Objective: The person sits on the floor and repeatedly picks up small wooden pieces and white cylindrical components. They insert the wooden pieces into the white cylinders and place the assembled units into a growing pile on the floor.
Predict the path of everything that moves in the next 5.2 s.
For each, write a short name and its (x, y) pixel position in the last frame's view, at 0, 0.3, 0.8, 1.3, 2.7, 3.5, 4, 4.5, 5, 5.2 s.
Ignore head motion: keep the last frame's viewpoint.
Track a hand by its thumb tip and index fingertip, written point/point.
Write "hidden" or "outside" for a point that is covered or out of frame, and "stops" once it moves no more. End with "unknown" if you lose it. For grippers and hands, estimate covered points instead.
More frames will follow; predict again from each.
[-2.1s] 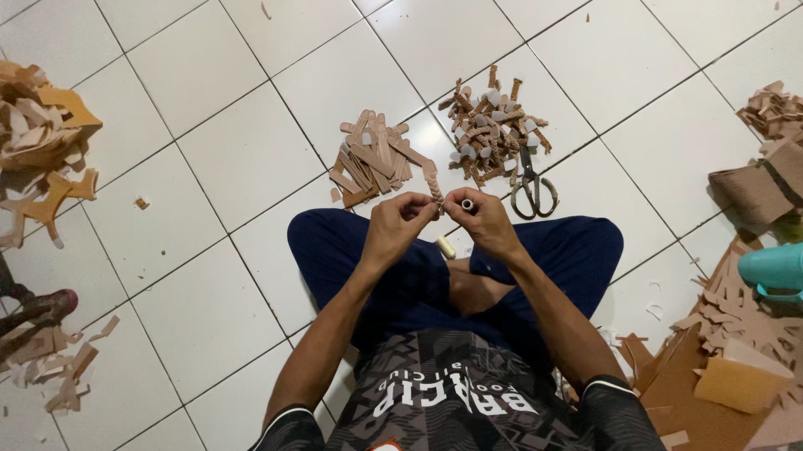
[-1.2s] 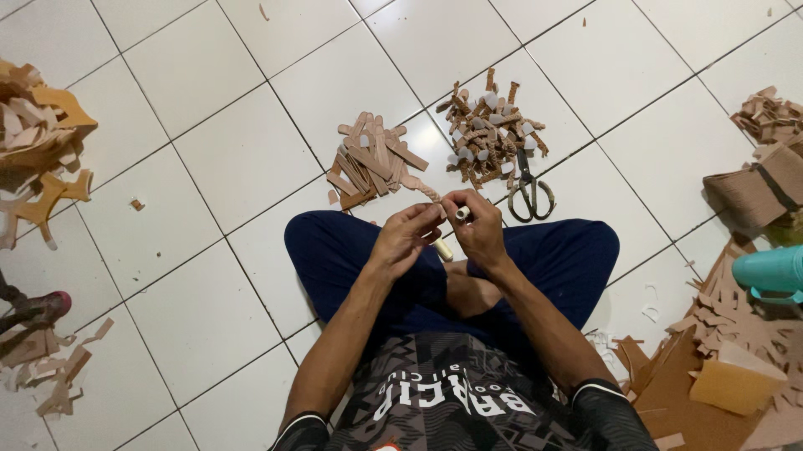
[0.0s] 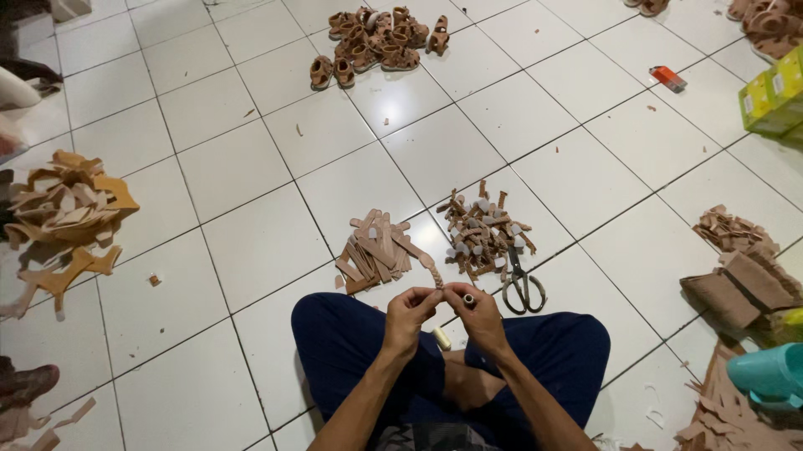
tan slit leather strap: (435, 274) (436, 272) (432, 272) (432, 264) (458, 310) (432, 286) (427, 288) (423, 287) stops
small white cylindrical tool: (468, 299) (466, 299) (471, 296) (472, 288) (502, 282) (469, 309) (469, 315) (481, 321) (487, 326) (487, 326)
left hand: (440, 290)/(443, 289) (434, 291)/(439, 287) (435, 293)/(435, 288) (436, 285)/(436, 282) (466, 333)/(469, 331) (432, 279)/(435, 276) (424, 271)/(431, 269) (416, 261)/(427, 264) stops
right hand: (444, 293)/(440, 288) (444, 293)/(440, 288) (445, 291)/(443, 286) (445, 281)/(442, 284) (490, 264)/(477, 283) (445, 295)/(446, 291) (446, 297)/(447, 293) (456, 301)/(458, 296) stops

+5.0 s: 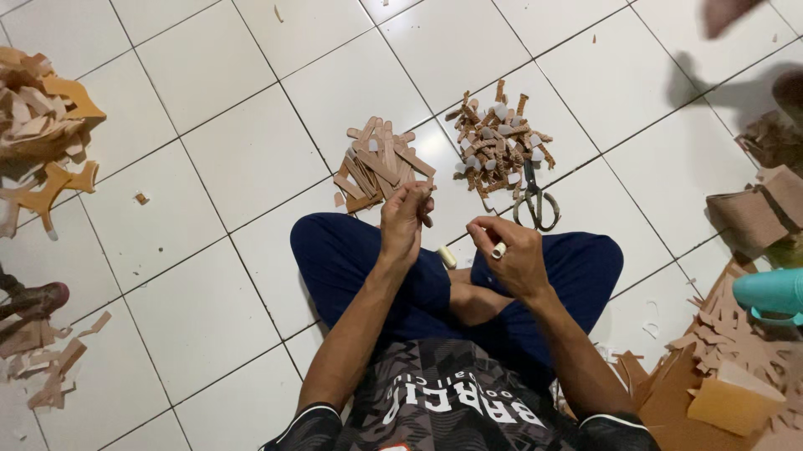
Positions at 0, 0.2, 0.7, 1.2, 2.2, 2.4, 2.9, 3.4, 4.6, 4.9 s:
tan slit leather strap: (427, 207) (426, 207) (454, 214) (473, 243) (463, 223) (447, 221) (454, 261) (442, 234) (442, 200) (435, 205)
small white cylindrical tool: (498, 251) (498, 251) (494, 253) (500, 238) (483, 218) (471, 237) (472, 244) (472, 252) (464, 199) (454, 207)
left hand: (422, 181)/(432, 183) (420, 181)/(428, 182) (457, 227)/(456, 219) (467, 252)/(470, 245) (461, 223)/(441, 184) (453, 216)/(431, 182) (458, 270)/(467, 218) (449, 225)/(431, 192) (440, 192)/(440, 184) (435, 191)/(435, 188)
right hand: (471, 228)/(473, 222) (469, 230)/(471, 224) (467, 240)/(464, 232) (465, 231)/(463, 228) (497, 201)/(487, 209) (467, 232)/(464, 226) (462, 262)/(461, 252) (472, 255)/(466, 250) (448, 200)/(445, 191) (439, 208)/(436, 204)

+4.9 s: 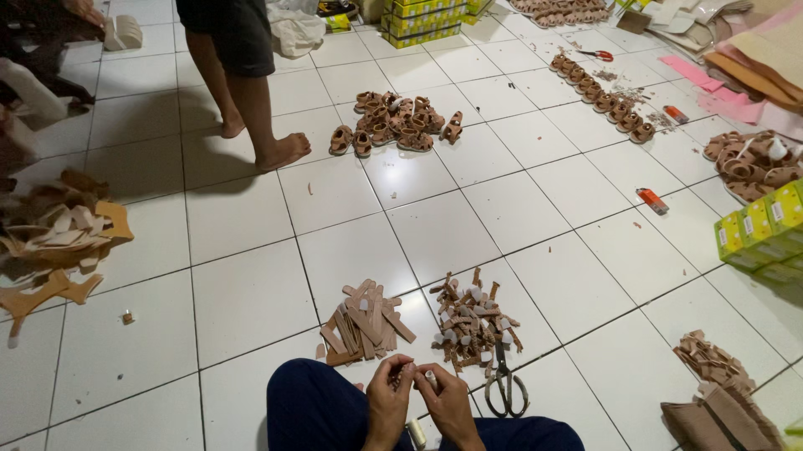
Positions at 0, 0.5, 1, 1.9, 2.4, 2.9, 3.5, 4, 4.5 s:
tan slit leather strap: (413, 372) (414, 376) (410, 367) (427, 390) (442, 401) (439, 375) hidden hidden hidden
small white cylindrical tool: (430, 377) (432, 382) (443, 382) (448, 387) (466, 394) (477, 382) (450, 412) (438, 418) (434, 419)
left hand: (415, 359)/(415, 355) (417, 361)/(416, 360) (416, 364)/(412, 357) (437, 391)/(431, 386) (443, 404)/(437, 397) (386, 374)/(372, 349) (395, 351)/(391, 346) (377, 312)/(354, 282) (369, 296)/(359, 294)
right hand: (416, 376)/(414, 371) (419, 376)/(413, 381) (420, 373)/(416, 367) (427, 372)/(427, 371) (443, 375)/(439, 381) (454, 367)/(453, 370) (427, 393)/(433, 393) (415, 403)/(424, 399) (413, 408)/(422, 403)

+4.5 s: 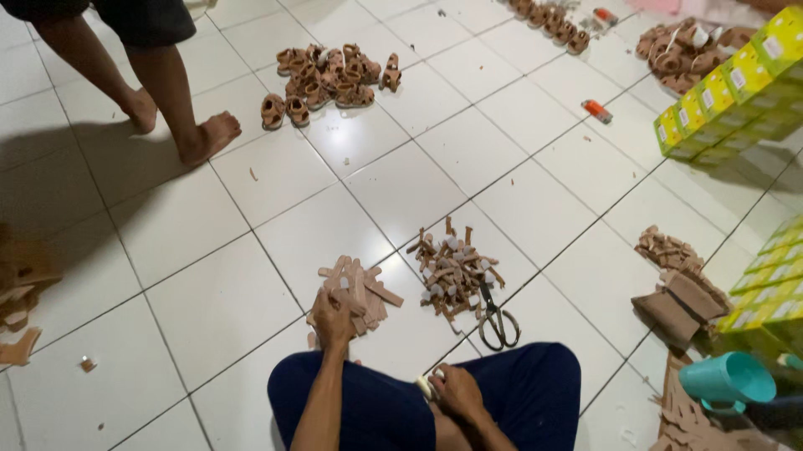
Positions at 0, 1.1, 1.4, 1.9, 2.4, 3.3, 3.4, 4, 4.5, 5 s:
tan slit leather strap: (344, 301) (423, 338) (424, 342) (424, 346) (425, 347) (418, 348) (419, 345) (438, 342) stops
small white cylindrical tool: (439, 373) (449, 321) (448, 328) (447, 329) (446, 329) (443, 336) (443, 335) (451, 333) stops
left hand: (348, 275)/(337, 276) (420, 330)/(416, 321) (419, 333)/(416, 327) (422, 336)/(418, 333) (423, 337)/(418, 332) (419, 336)/(420, 332) (419, 334)/(420, 332) (425, 340)/(431, 340) (419, 337)/(426, 337) (425, 343)/(424, 337)
right hand: (417, 369)/(424, 362) (433, 325)/(431, 323) (431, 332)/(430, 328) (432, 333)/(430, 332) (432, 334)/(428, 335) (429, 341)/(425, 335) (431, 337)/(428, 328) (437, 330)/(439, 322) (435, 330)/(431, 327) (437, 334)/(433, 331)

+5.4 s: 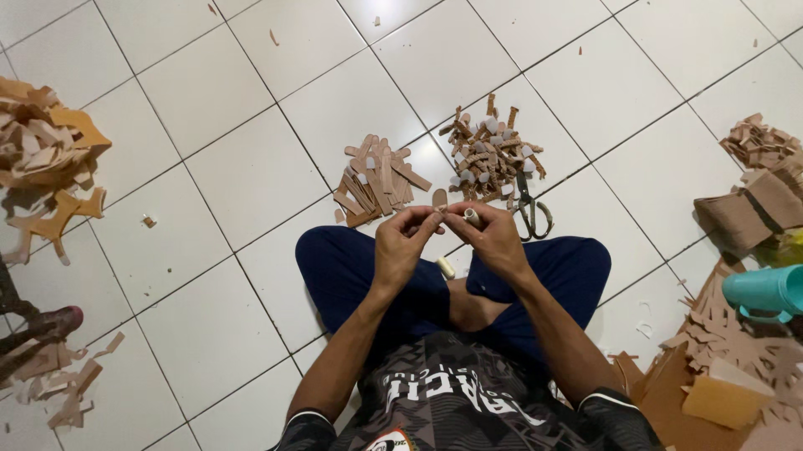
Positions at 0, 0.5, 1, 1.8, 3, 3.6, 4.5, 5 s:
small white cylindrical tool: (470, 215) (473, 212) (483, 205) (476, 203) (462, 214) (473, 210) (464, 209) (466, 212)
right hand: (449, 217)/(445, 213) (458, 216)/(458, 212) (465, 211)/(464, 204) (452, 209)/(452, 203) (445, 212)/(437, 208) (450, 211)/(448, 205) (446, 213)/(445, 205) (444, 218)/(440, 207)

